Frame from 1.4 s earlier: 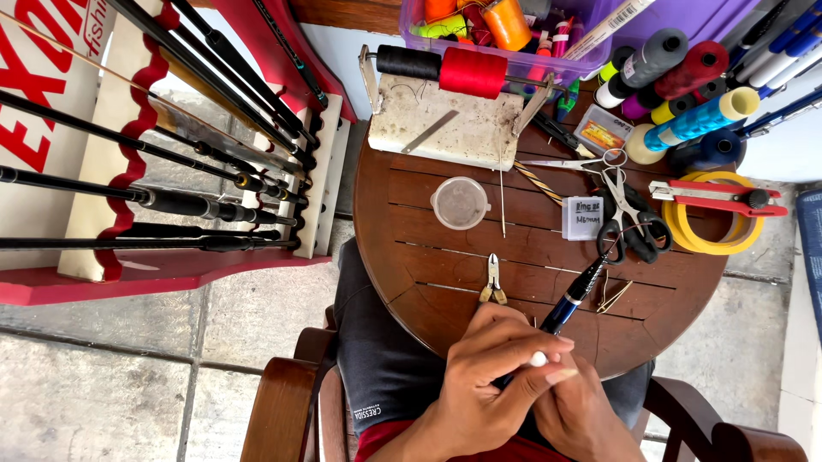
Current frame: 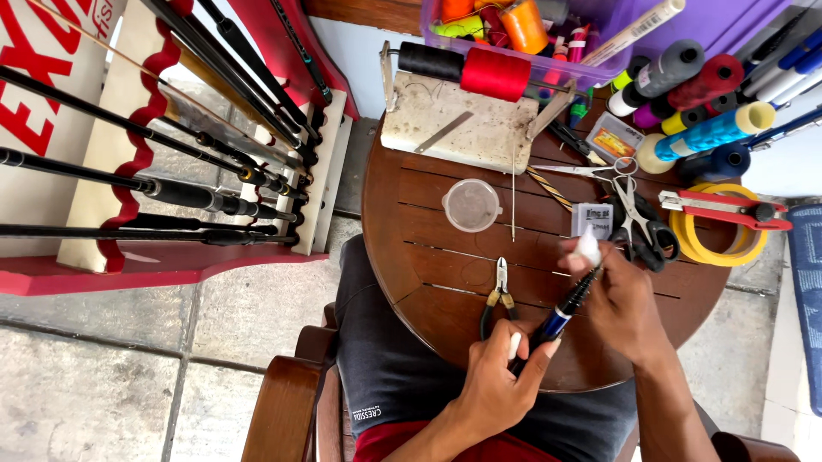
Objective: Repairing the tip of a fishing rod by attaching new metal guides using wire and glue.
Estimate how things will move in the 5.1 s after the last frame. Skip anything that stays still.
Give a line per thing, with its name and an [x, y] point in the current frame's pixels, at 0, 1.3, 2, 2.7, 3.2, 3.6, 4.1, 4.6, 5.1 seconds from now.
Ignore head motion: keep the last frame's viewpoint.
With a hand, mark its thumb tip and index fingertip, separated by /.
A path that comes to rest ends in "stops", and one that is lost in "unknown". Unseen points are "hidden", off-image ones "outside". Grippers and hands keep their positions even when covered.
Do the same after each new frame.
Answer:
small white glue bottle: [587, 252] [527, 228] [524, 225] [524, 222] [528, 221] [550, 220] [593, 253] [557, 283] [553, 283]
right hand: [574, 263]/[565, 249] [505, 234]/[511, 225] [499, 231]/[504, 223] [501, 228]/[508, 221] [503, 227]/[509, 216] [522, 221]/[533, 235] [578, 261]/[574, 253] [539, 291]/[553, 273] [538, 285]/[549, 268]

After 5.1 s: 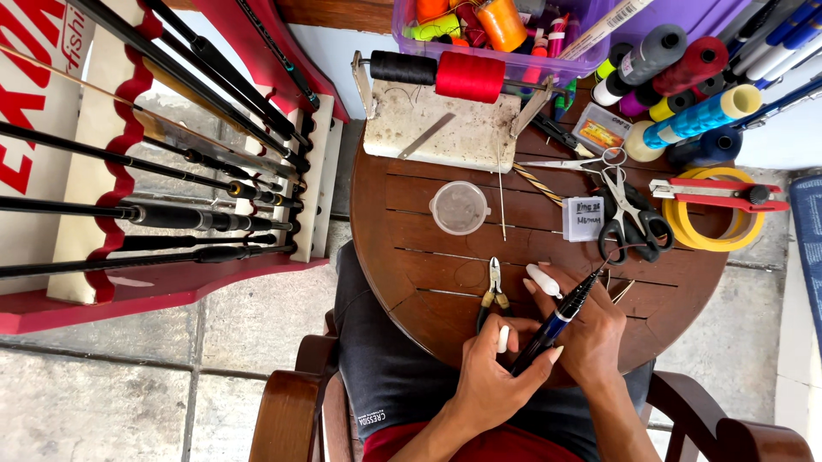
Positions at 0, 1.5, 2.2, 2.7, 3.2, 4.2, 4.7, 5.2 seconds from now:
blue and black telescopic fishing rod: [547, 332] [540, 351] [553, 362] stops
small white glue bottle: [546, 281] [533, 289] [551, 291] [549, 288] [548, 284] [382, 180] [378, 161] [387, 169]
white glue bottle cap: [502, 339] [528, 277] hidden hidden hidden [375, 171] [370, 149] [377, 156]
left hand: [554, 353]/[512, 351] [532, 304]/[547, 285] [541, 289]/[558, 284] [546, 289]/[556, 283] [552, 294]/[552, 273] [396, 177]/[389, 184] [394, 163]/[379, 155] [384, 229]/[354, 213]
right hand: [531, 284]/[541, 266] [536, 294]/[529, 269] [545, 284]/[538, 292] [540, 290]/[542, 293] [573, 312]/[570, 278] [592, 336]/[578, 325] [600, 337]/[589, 321] [685, 327]/[673, 315]

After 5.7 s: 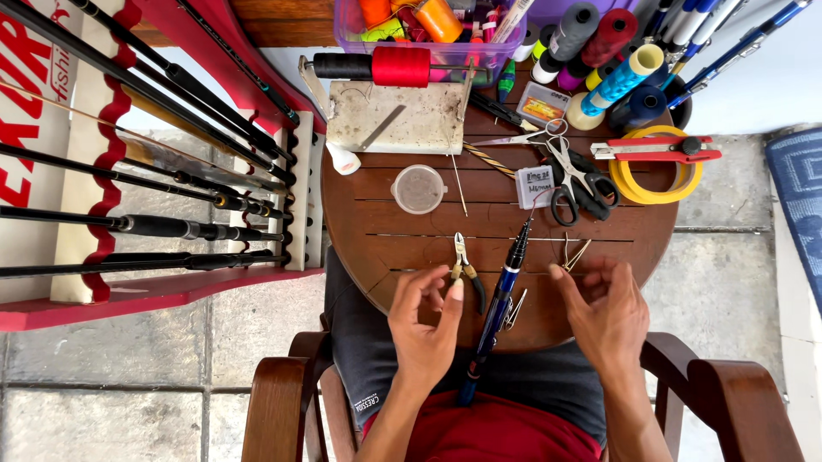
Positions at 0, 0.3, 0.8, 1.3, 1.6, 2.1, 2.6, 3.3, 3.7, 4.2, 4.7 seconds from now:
blue and black telescopic fishing rod: [496, 312] [496, 312] [496, 312] [496, 312] [496, 312] [496, 312] [496, 312] [496, 312] [505, 292] [499, 308] [499, 322]
thin piece of wire: hidden hidden hidden [564, 320] [557, 330] [546, 312] [559, 317] [560, 303] [591, 291] [566, 263] [547, 266]
left hand: [456, 288]/[448, 270] [466, 299]/[459, 280] [466, 301]/[459, 282] [541, 339]/[552, 334] [543, 332]/[555, 324] [520, 312]/[526, 314] [541, 346]/[533, 293] [498, 282]/[500, 283] [540, 279]/[517, 258] [536, 288]/[525, 265] [528, 316]/[515, 296]
right hand: [555, 271]/[592, 273] [580, 251]/[603, 246] [564, 275]/[567, 278] [578, 325]/[578, 327] [567, 337]/[570, 345] [568, 327]/[550, 303] [570, 329]/[554, 289] [565, 315]/[564, 316] [595, 305]/[596, 302] [570, 272]/[564, 270] [552, 279]/[545, 270]

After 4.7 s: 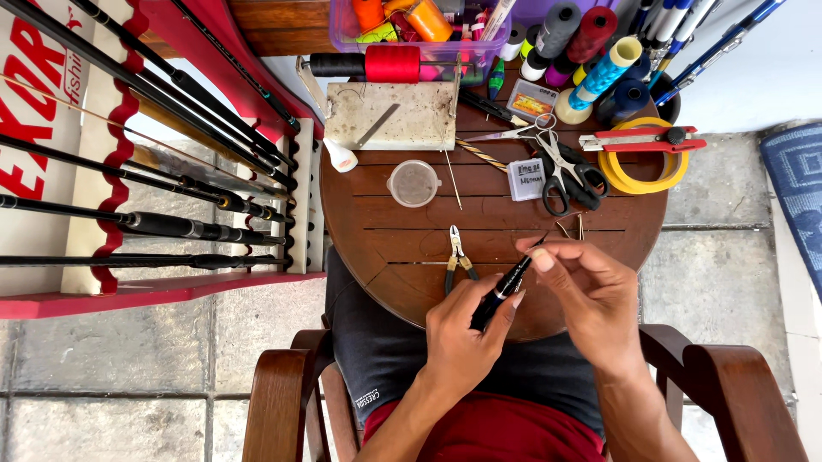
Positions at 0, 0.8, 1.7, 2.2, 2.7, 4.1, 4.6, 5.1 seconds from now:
blue and black telescopic fishing rod: [488, 305] [520, 250] [570, 264] [594, 294] [577, 283] [591, 285] [541, 336] [556, 270]
thin piece of wire: [532, 249] [572, 221] [582, 232] [600, 245] hidden hidden hidden hidden
left hand: [516, 298]/[503, 280] [550, 247]/[551, 233] [554, 259]/[566, 233] [564, 282]/[561, 232] [561, 261]/[552, 230] [552, 274]/[554, 228] [530, 293]/[547, 259] [645, 337]/[534, 214]
right hand: [537, 261]/[530, 253] [582, 223]/[573, 222] [592, 241]/[582, 237] [618, 254]/[610, 247] [575, 312]/[576, 326] [581, 279]/[595, 217] [563, 274]/[551, 246] [558, 250]/[563, 237]

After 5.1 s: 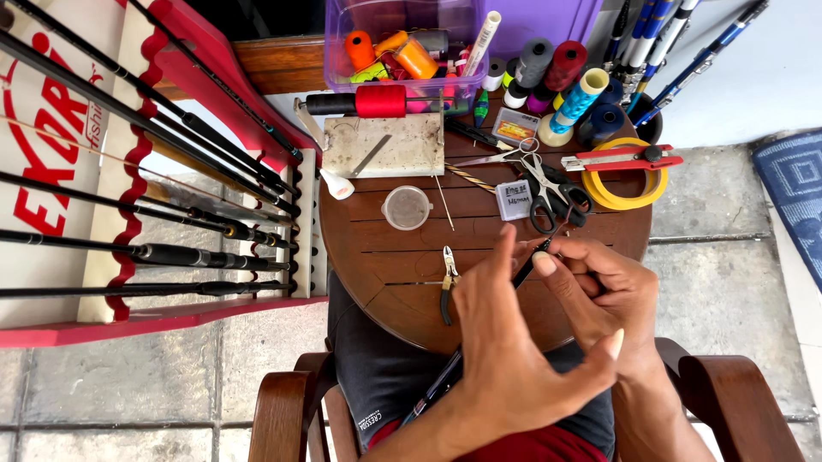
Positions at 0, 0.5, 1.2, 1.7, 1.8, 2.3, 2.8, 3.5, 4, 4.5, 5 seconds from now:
blue and black telescopic fishing rod: [516, 280] [517, 274] [527, 259] [498, 303] [493, 310] [521, 280] [523, 262] [525, 255] stops
left hand: [611, 340]/[506, 231] [601, 337]/[487, 233] [590, 343]/[492, 227] [542, 309]/[492, 224] [527, 286]/[521, 262] [522, 265]/[528, 260] [514, 248]/[516, 250] [519, 252]/[519, 247] [515, 248]/[514, 242] [521, 255]/[523, 249] [522, 256]/[525, 248]
right hand: [540, 264]/[544, 251] [536, 259]/[540, 243] [530, 262]/[531, 247] [531, 274]/[535, 253] [534, 273]/[537, 256] [540, 274]/[549, 257] [571, 277]/[576, 243] [548, 259]/[548, 258] [547, 259]/[546, 258] [564, 265]/[565, 266] [564, 269]/[566, 269]

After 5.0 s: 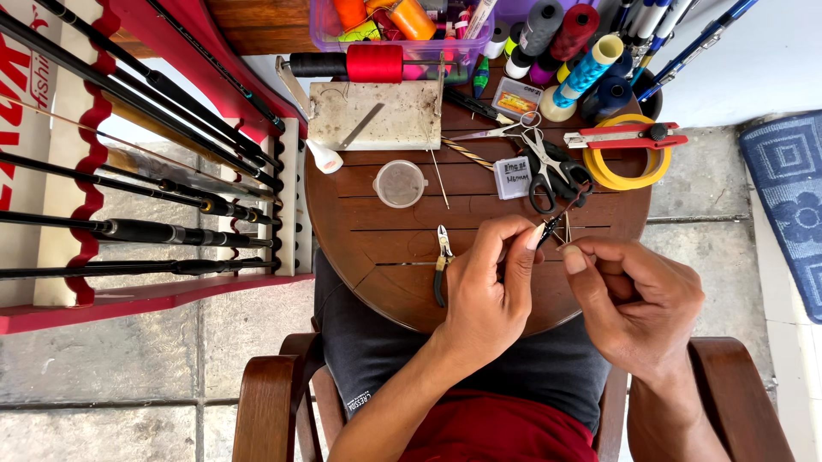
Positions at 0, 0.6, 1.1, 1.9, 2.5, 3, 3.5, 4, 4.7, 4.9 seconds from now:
blue and black telescopic fishing rod: [537, 244] [540, 245] [541, 248] [542, 251] [542, 251] [541, 266] [510, 291] [503, 266] [498, 277] [496, 278]
thin piece of wire: [560, 246] [558, 245] [550, 254] [549, 259] [547, 259] [553, 252] [554, 240] [567, 260] stops
left hand: [530, 240]/[533, 232] [533, 241]/[534, 234] [532, 244]/[533, 240] [535, 244]/[536, 244] [536, 245]/[536, 243] [543, 246]/[544, 243] [544, 264]/[547, 240] [530, 259]/[527, 228] [513, 261]/[528, 231] [515, 260]/[530, 231]
right hand: [572, 254]/[573, 255] [570, 254]/[567, 246] [559, 262]/[564, 252] [559, 268]/[560, 255] [557, 266]/[562, 252] [559, 262]/[559, 254] [557, 250]/[557, 246] [594, 264]/[595, 268] [606, 260]/[608, 259] [607, 260]/[607, 257]

